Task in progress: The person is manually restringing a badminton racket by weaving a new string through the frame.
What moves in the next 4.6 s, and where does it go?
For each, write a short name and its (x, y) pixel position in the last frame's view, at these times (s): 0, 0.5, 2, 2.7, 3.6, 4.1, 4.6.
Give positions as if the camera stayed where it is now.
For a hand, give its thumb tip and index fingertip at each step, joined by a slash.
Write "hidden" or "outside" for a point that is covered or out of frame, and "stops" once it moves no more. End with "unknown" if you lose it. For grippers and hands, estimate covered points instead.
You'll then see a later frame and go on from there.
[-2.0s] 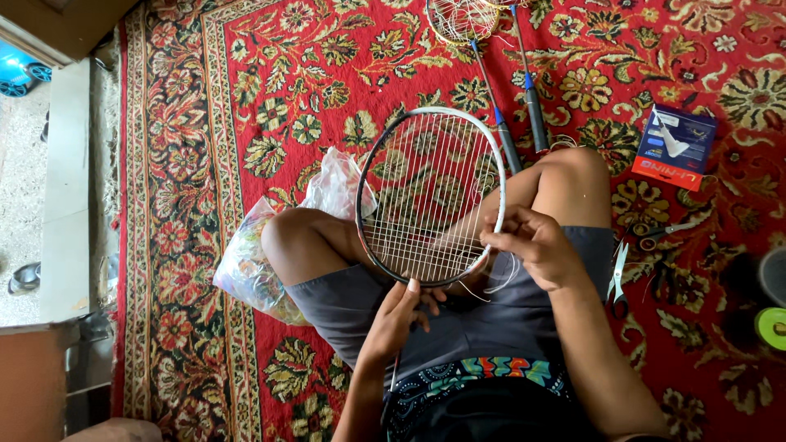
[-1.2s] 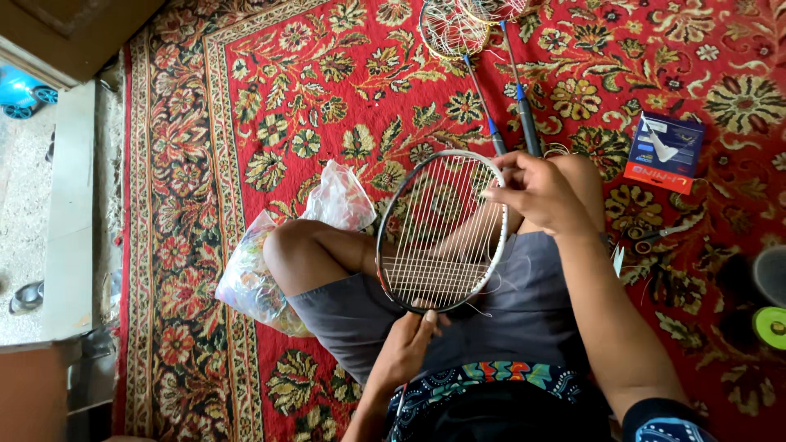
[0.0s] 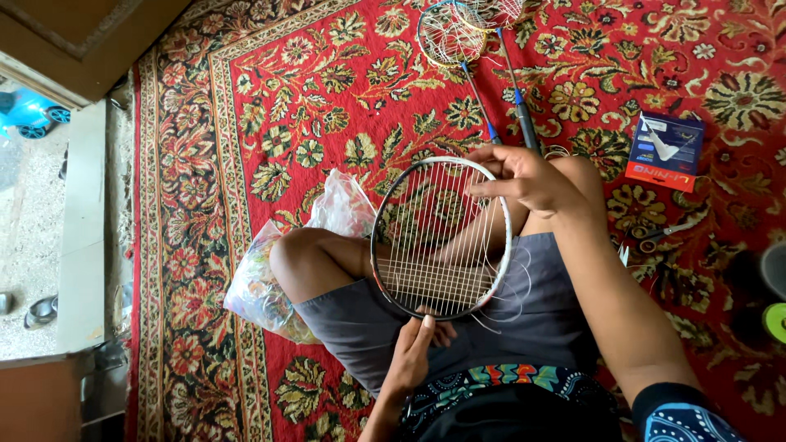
black and white badminton racket: (441, 243) (444, 244) (453, 245) (461, 247) (464, 252) (450, 234) (456, 232)
loose white racket string: (516, 285) (517, 286) (514, 300) (516, 299) (516, 307) (477, 316) (482, 308)
left hand: (429, 315)/(450, 334) (433, 316)/(451, 330) (443, 316)/(458, 336) (449, 316)/(463, 338) (410, 246)/(406, 229) (407, 280)/(395, 248) (416, 285)/(404, 245)
right hand: (474, 192)/(463, 164) (465, 186)/(454, 157) (445, 180)/(434, 161) (435, 197)/(419, 181) (425, 192)/(420, 193) (424, 259)/(414, 255) (414, 254)/(419, 259)

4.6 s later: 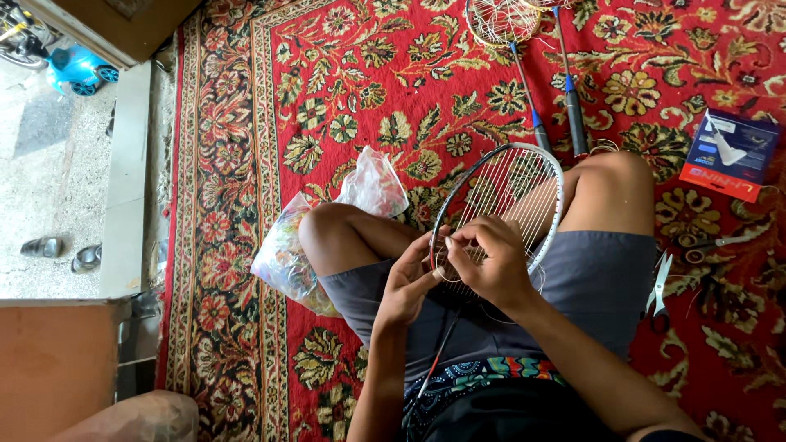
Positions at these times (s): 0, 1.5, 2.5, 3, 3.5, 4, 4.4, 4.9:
black and white badminton racket: (495, 221) (493, 216) (490, 214) (490, 214) (494, 218) (501, 207) (469, 210) (478, 241)
loose white racket string: (516, 301) (514, 303) (531, 286) (531, 285) (527, 286) (478, 280) (441, 275) (495, 307)
left hand: (446, 271)/(438, 230) (424, 212)/(427, 216) (397, 228)/(402, 245) (415, 210)/(419, 224) (403, 230)/(412, 237) (376, 278)/(374, 237) (449, 196)/(449, 178) (460, 201)/(466, 208)
right hand: (449, 239)/(454, 245) (541, 286)/(533, 286) (658, 409)/(660, 434) unknown

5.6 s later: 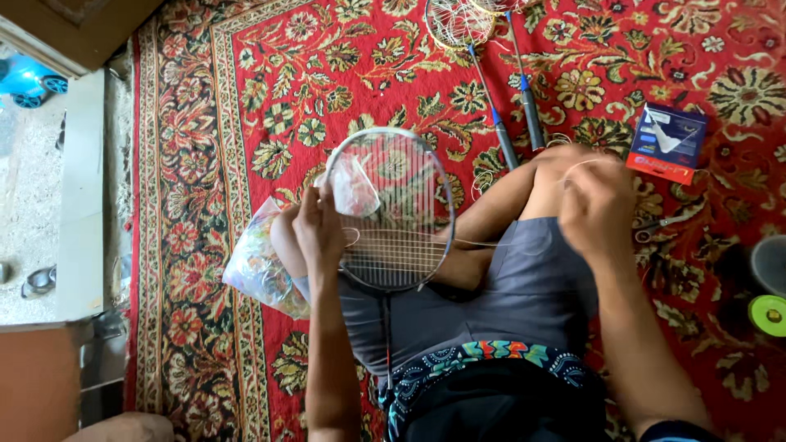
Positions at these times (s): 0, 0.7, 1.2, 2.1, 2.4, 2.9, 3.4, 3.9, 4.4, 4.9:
black and white badminton racket: (387, 215) (374, 210) (395, 206) (353, 180) (409, 164) (371, 173) (394, 172) (405, 170) (379, 174) (412, 184)
loose white racket string: (516, 239) (504, 212) (467, 258) (567, 188) (467, 243) (484, 211) (445, 264) (450, 269) (465, 247) (504, 250)
left hand: (323, 187)/(331, 205) (306, 186)/(317, 206) (333, 177)/(338, 198) (362, 241)/(365, 268) (409, 231)/(421, 241) (379, 242)/(385, 258) (426, 261)/(406, 270) (443, 257)/(426, 264) (417, 263)/(406, 270) (406, 255)/(427, 267)
right hand: (567, 182)/(563, 176) (564, 160)/(570, 160) (462, 236)/(466, 245) (622, 146)/(610, 138) (449, 261)/(439, 265) (505, 193)/(503, 193) (487, 219)/(479, 218) (446, 250)/(440, 250) (570, 180)/(570, 178) (501, 218)/(501, 217)

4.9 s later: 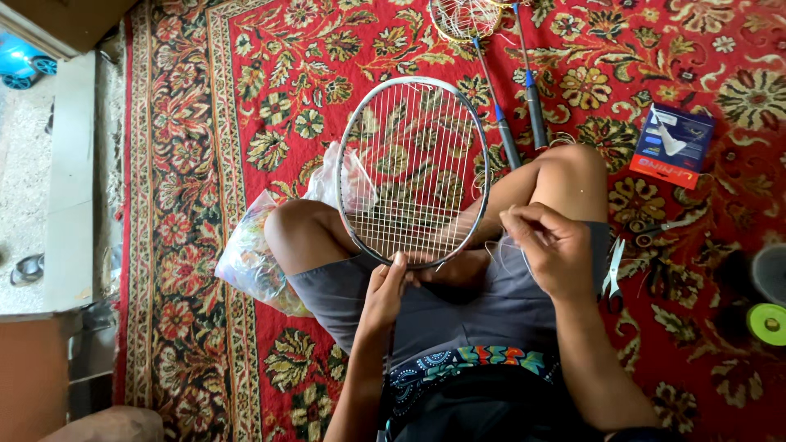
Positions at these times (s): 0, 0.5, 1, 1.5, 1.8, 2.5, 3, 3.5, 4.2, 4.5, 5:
black and white badminton racket: (413, 179) (424, 183) (425, 187) (423, 189) (413, 190) (421, 193) (427, 204) (433, 204) (444, 206) (445, 205) (453, 206)
loose white racket string: (506, 252) (510, 283) (508, 283) (481, 271) (489, 263) (478, 262) (483, 244) (495, 255) (499, 246) stops
left hand: (404, 253)/(426, 265) (409, 258)/(426, 282) (411, 266)/(413, 290) (413, 271)/(415, 295) (411, 270)/(424, 291) (419, 276)/(431, 293) (425, 279)/(436, 297) (429, 278)/(436, 299) (434, 281)/(445, 303) stops
right hand: (504, 219)/(505, 217) (510, 239)/(507, 246) (499, 231)/(496, 237) (486, 223)/(488, 201) (471, 215)/(475, 192) (455, 207)/(466, 171) (474, 153)/(480, 126) (466, 147)/(465, 112) (467, 140)/(458, 109) (464, 136)/(456, 107) (470, 141)/(458, 110)

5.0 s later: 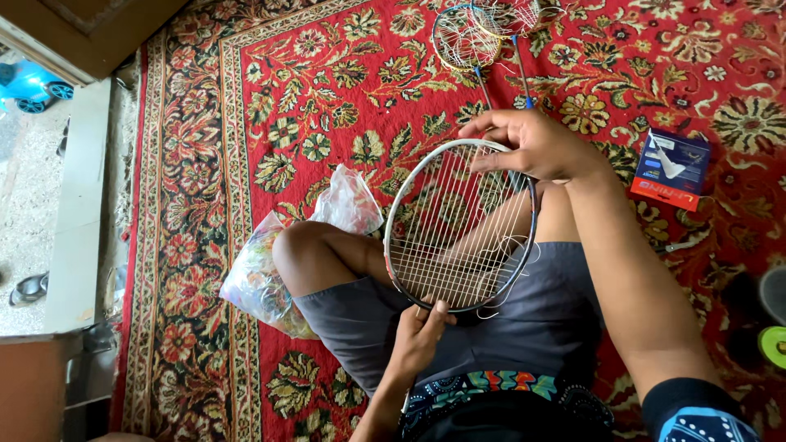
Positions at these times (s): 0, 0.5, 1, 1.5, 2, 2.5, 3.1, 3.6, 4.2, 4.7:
black and white badminton racket: (458, 231) (459, 231) (460, 230) (467, 233) (477, 232) (466, 247) (461, 244) (467, 247) (469, 246) (426, 245)
loose white racket string: (507, 273) (503, 273) (500, 273) (499, 276) (511, 279) (500, 287) (491, 299) (518, 302) (523, 298) (394, 354)
left hand: (443, 303)/(452, 322) (445, 302)/(454, 321) (451, 301)/(456, 323) (457, 302)/(462, 325) (453, 299)/(449, 307) (439, 197)/(447, 190) (405, 259)/(405, 240) (409, 266)/(407, 246) (417, 271)/(412, 247) (399, 204)/(404, 185)
right hand: (474, 169)/(462, 139) (471, 170)/(460, 141) (466, 167)/(457, 145) (465, 166)/(456, 146) (467, 181)/(445, 160) (453, 200)/(433, 179) (436, 234)/(427, 240) (425, 252)/(421, 248) (425, 256)/(429, 260) (428, 302)/(417, 299)

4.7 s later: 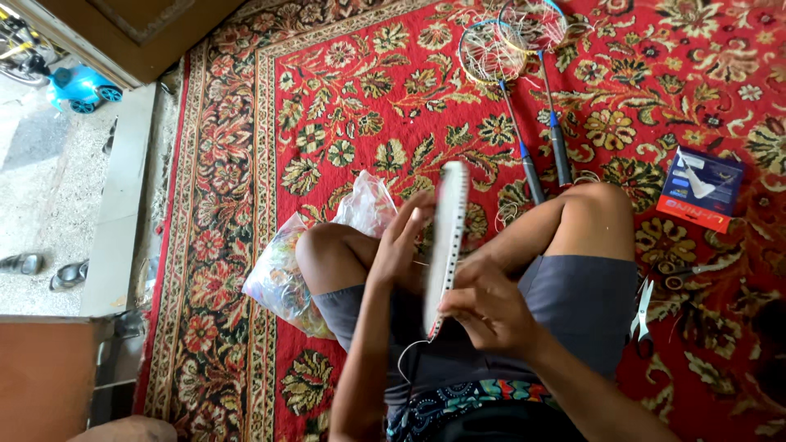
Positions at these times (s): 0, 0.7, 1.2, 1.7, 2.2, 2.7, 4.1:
black and white badminton racket: (446, 252) (428, 249) (429, 251) (432, 251) (454, 260) (457, 262) (471, 276)
loose white racket string: (411, 354) (522, 288) (537, 300) (538, 301) (472, 288) (468, 280) (453, 285)
left hand: (421, 211)/(427, 193) (377, 201)/(378, 212) (377, 200)/(379, 215) (379, 203)/(380, 217) (400, 212)/(404, 207) (402, 224)/(410, 205) (427, 243)/(429, 223)
right hand: (446, 305)/(435, 302) (494, 276)/(499, 268) (501, 285)/(502, 289) (496, 286)/(497, 286) (499, 291)/(505, 266) (509, 291)/(509, 258) (513, 240)/(518, 203)

